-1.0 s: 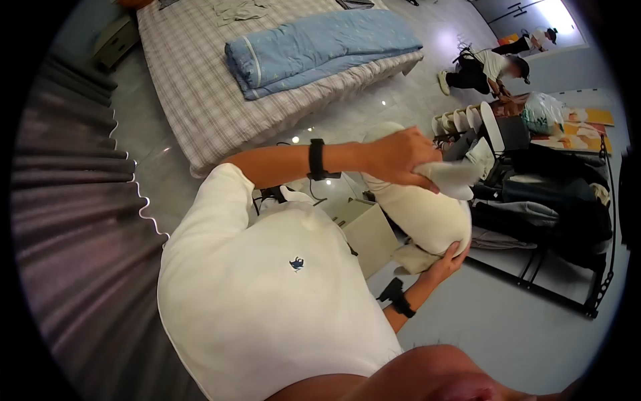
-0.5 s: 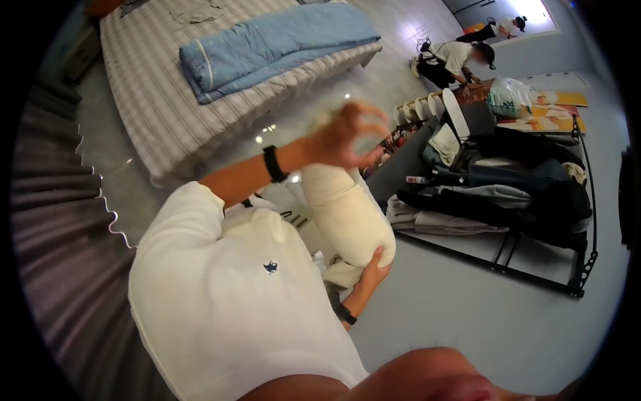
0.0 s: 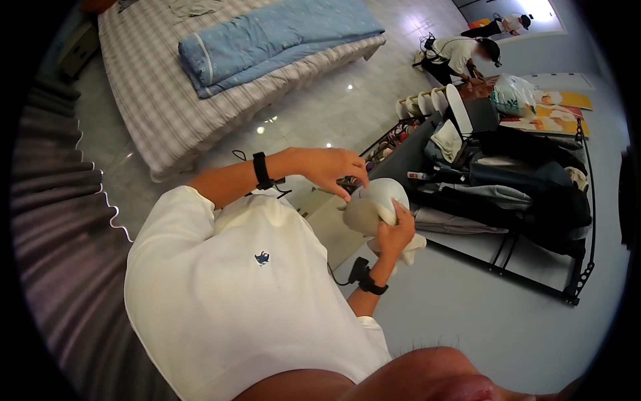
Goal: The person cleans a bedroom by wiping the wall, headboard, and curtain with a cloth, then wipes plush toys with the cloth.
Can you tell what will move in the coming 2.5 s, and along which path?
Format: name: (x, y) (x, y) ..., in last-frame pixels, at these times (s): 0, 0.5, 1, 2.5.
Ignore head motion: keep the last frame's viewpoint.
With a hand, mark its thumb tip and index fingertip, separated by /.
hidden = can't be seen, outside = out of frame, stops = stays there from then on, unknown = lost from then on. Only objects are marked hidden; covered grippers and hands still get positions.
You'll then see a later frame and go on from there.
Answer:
grey and cream plush toy: (375, 206) (331, 163) (356, 163) (412, 155)
beige cleaning cloth: (409, 247) (344, 203) (375, 203) (393, 234)
left hand: (348, 198)/(365, 188) (345, 177)/(366, 157) (344, 173)/(373, 125) (399, 165)/(431, 159)
right hand: (384, 219)/(391, 200) (357, 179)/(370, 169) (398, 181)/(401, 168) (411, 198)/(426, 180)

